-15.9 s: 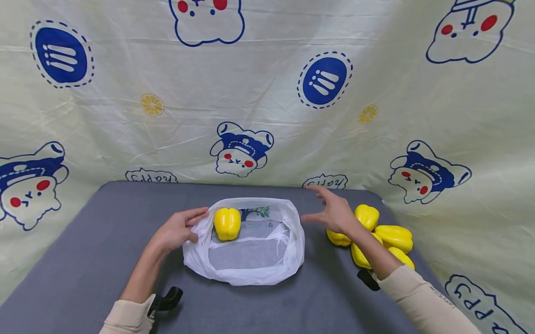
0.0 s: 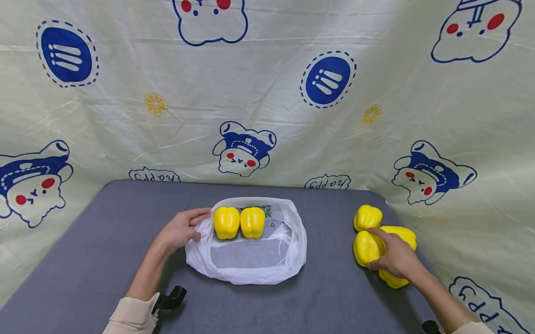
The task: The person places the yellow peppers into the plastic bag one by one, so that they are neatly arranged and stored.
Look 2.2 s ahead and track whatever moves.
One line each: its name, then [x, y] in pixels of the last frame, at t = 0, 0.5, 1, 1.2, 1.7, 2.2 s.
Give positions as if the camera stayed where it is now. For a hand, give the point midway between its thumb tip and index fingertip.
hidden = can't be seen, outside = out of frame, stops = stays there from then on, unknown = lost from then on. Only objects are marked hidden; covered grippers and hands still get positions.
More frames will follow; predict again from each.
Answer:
yellow bell pepper: [368, 249] [364, 242] [353, 234] [345, 230] [332, 220] [324, 211]
right hand: [380, 246] [376, 240] [364, 232] [356, 228] [343, 218] [335, 209]

